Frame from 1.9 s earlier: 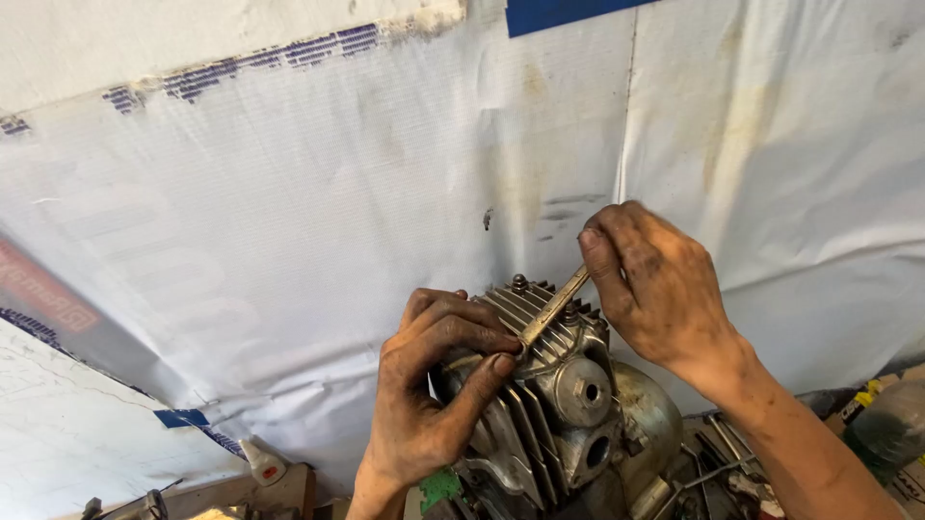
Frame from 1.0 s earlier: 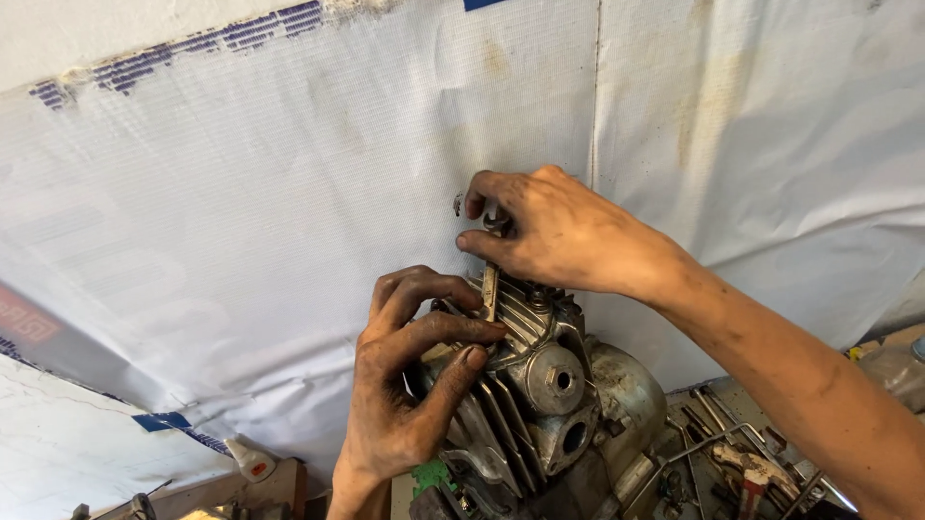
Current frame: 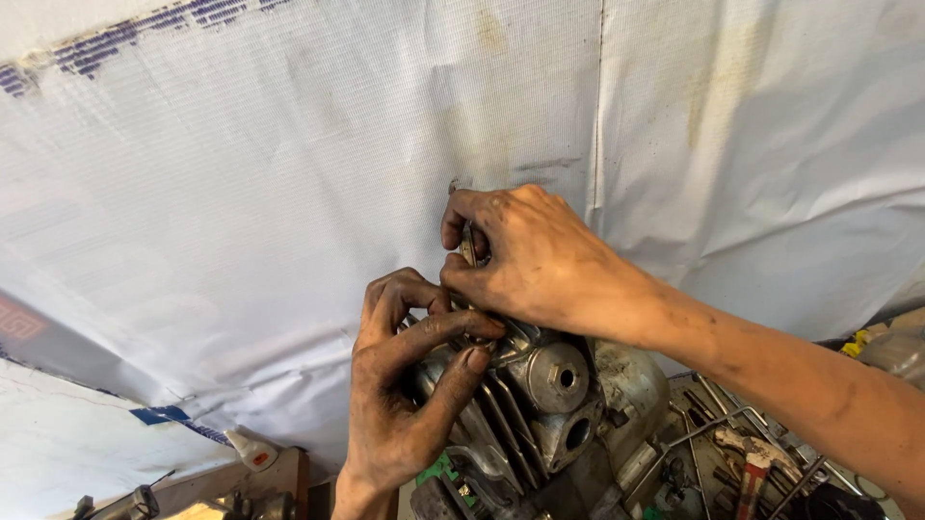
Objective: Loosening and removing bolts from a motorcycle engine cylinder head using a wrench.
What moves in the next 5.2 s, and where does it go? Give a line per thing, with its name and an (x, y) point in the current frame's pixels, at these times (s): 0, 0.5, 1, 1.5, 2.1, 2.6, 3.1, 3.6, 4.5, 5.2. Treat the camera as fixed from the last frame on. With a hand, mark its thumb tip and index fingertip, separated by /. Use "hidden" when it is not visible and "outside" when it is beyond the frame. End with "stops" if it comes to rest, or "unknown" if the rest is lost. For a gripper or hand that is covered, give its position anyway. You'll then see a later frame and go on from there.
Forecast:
silver combination wrench: (471, 253) (430, 268) (337, 316) (325, 373) (353, 479) (558, 495) (590, 416) (583, 321) (657, 312) (646, 299)
left hand: (489, 363)/(491, 325) (472, 361)/(473, 318) (377, 337)/(387, 305) (379, 328)/(411, 303) (453, 439)/(427, 366) (521, 451)/(417, 333) (537, 447)/(392, 321) (454, 470)/(405, 327) (504, 422)/(415, 300) (506, 396)/(438, 298)
right hand: (450, 272)/(463, 247) (413, 287)/(411, 274) (420, 361)/(374, 310) (393, 406)/(346, 343) (405, 516)/(385, 450) outside (625, 461)/(674, 445) (650, 306)/(673, 273) (700, 332)/(700, 296) (703, 284)/(720, 284)

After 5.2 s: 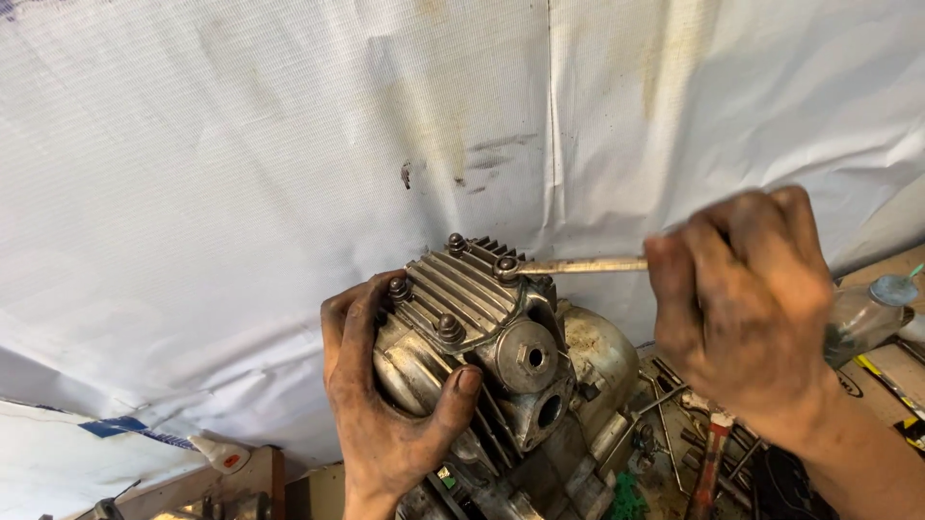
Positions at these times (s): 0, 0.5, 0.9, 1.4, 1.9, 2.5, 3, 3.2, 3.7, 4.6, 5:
silver combination wrench: (607, 264) (577, 228) (609, 242) (599, 299) (606, 239) (554, 196) (536, 237) (538, 245) (545, 223) (519, 201) (542, 218)
left hand: (470, 368)/(397, 274) (476, 368)/(401, 274) (474, 369)/(398, 274) (476, 372)/(400, 275) (467, 371)/(390, 262) (460, 372)/(386, 252) (447, 330)/(439, 239) (430, 280)/(450, 242) (440, 296)/(453, 243) (421, 335)/(436, 251) (415, 342)/(428, 238)
right hand: (660, 244)/(677, 245) (587, 165)/(606, 199) (646, 247)/(663, 231) (639, 341)/(666, 297) (659, 234)/(654, 234) (596, 181)/(595, 183) (555, 249)/(565, 238) (564, 260)/(570, 248) (575, 228)/(581, 221) (544, 185)/(543, 185) (576, 200)/(584, 199)

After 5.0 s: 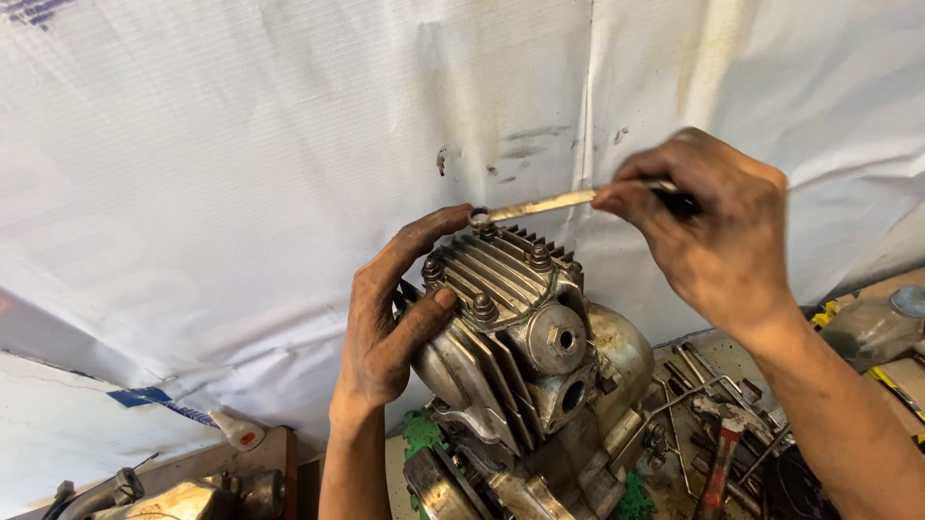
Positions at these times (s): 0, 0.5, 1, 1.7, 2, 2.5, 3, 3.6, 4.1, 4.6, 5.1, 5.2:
silver combination wrench: (568, 199) (563, 229) (535, 191) (565, 235) (557, 257) (570, 227) (560, 197) (558, 253) (552, 199) (582, 209) (543, 261) (532, 270)
left hand: (446, 310)/(460, 214) (442, 280)/(479, 228) (424, 267)/(469, 225) (445, 269)/(476, 225) (442, 290)/(469, 244) (448, 274)/(478, 236) (447, 276)/(474, 225) (451, 261)/(477, 223) (448, 265)/(477, 227) (459, 266)/(484, 223) stops
right hand: (602, 182)/(610, 182) (582, 232)/(598, 229) (561, 173)/(558, 171) (590, 237)/(581, 231) (590, 267)/(554, 258) (602, 228)/(611, 219) (594, 184)/(592, 185) (568, 287)/(560, 267) (584, 188)/(582, 186) (611, 216)/(630, 204) (548, 295)/(579, 274) (532, 314)/(565, 286)

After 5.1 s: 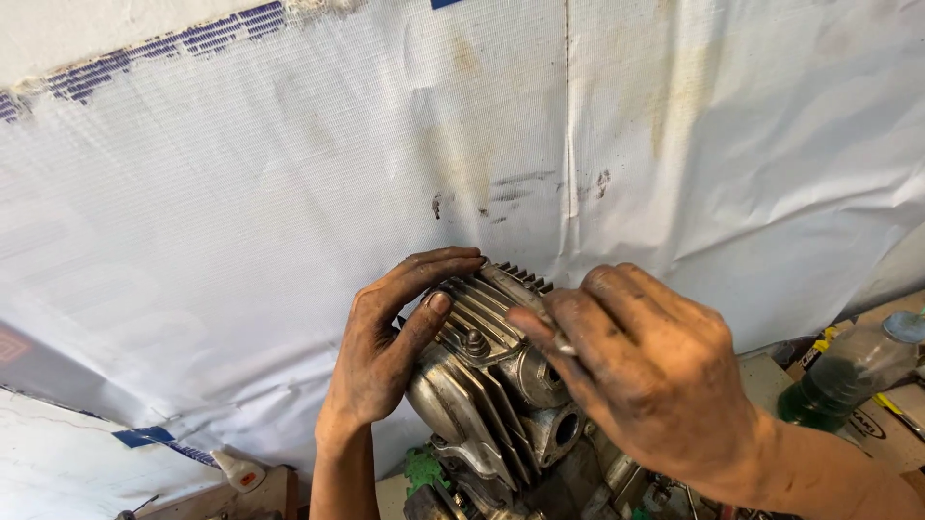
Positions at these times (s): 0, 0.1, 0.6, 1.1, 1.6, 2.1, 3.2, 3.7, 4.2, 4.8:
silver combination wrench: (520, 293) (512, 302) (533, 229) (539, 270) (539, 275) (532, 223) (553, 247) (539, 212) (468, 321) (485, 310)
left hand: (446, 298)/(472, 264) (445, 295)/(471, 262) (442, 295)/(468, 260) (439, 294)/(465, 250) (440, 292)/(466, 257) (440, 297)/(468, 260) (443, 299)/(474, 261) (408, 290)/(452, 240) (344, 324)/(411, 292) (391, 312)/(411, 300)
right hand: (526, 325)/(554, 304) (513, 343)/(542, 316) (560, 216)/(557, 215) (549, 280)/(567, 256) (548, 290)/(566, 266) (557, 206)/(553, 203) (583, 248)/(592, 238) (562, 198)/(570, 175) (483, 341)/(482, 322) (518, 330)/(507, 310)

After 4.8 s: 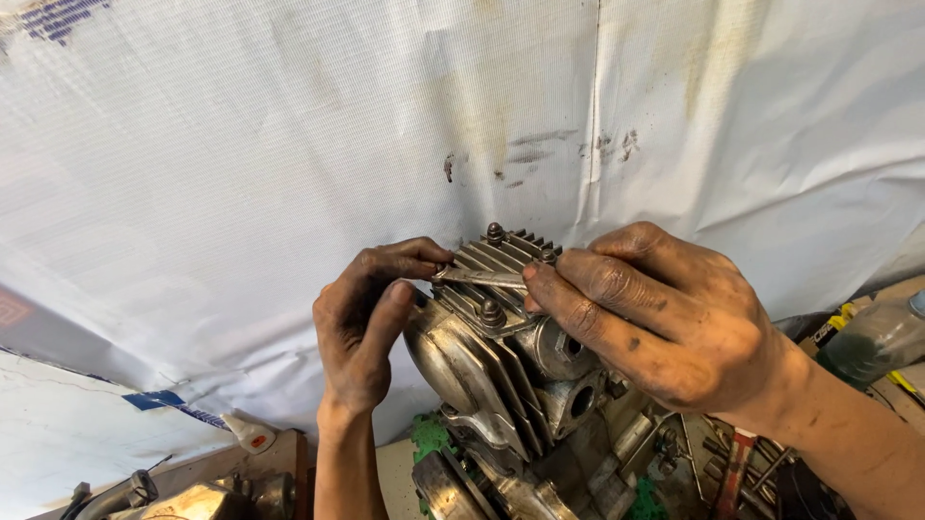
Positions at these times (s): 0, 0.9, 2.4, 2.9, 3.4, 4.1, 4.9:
silver combination wrench: (509, 280) (535, 302) (526, 290) (520, 288) (517, 287) (526, 287) (506, 300)
left hand: (407, 282)/(427, 270) (445, 281)/(437, 281) (468, 325)/(480, 227) (529, 366)/(438, 256) (507, 355)/(432, 257) (508, 369)/(429, 275) (510, 379)/(438, 260)
right hand: (543, 303)/(533, 281) (554, 316)/(556, 236) (543, 299)/(542, 250) (543, 280)/(543, 229) (541, 271)/(530, 245) (558, 244)/(552, 244) (525, 293)/(550, 288)

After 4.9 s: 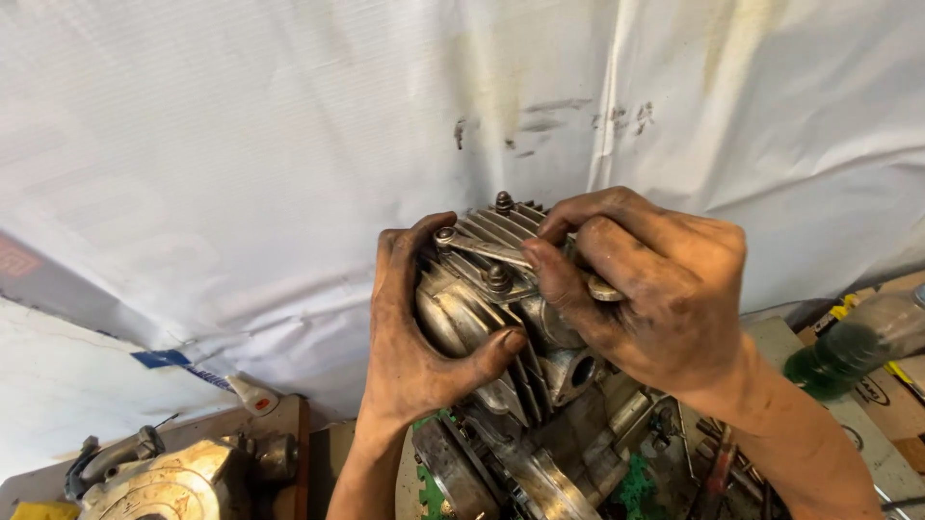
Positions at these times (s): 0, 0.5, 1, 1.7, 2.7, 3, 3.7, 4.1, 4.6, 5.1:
silver combination wrench: (516, 257) (510, 253) (533, 196) (677, 240) (603, 179) (579, 163) (546, 221) (534, 215) (563, 206) (575, 204)
left hand: (515, 336)/(449, 220) (505, 338)/(449, 223) (444, 236)/(441, 222) (564, 228)/(576, 219) (480, 197)/(509, 171) (477, 203)/(510, 187) (437, 238)/(446, 223) (461, 234)/(440, 238) (518, 217)/(503, 178) (561, 220)/(533, 200)
right hand: (536, 248)/(560, 249) (523, 239)/(555, 251) (559, 212)/(599, 181) (737, 254)/(755, 226) (668, 158)/(654, 140) (640, 131)/(618, 130) (631, 196)/(583, 183) (567, 220)/(557, 196) (602, 143)/(553, 162) (591, 175)/(560, 201)

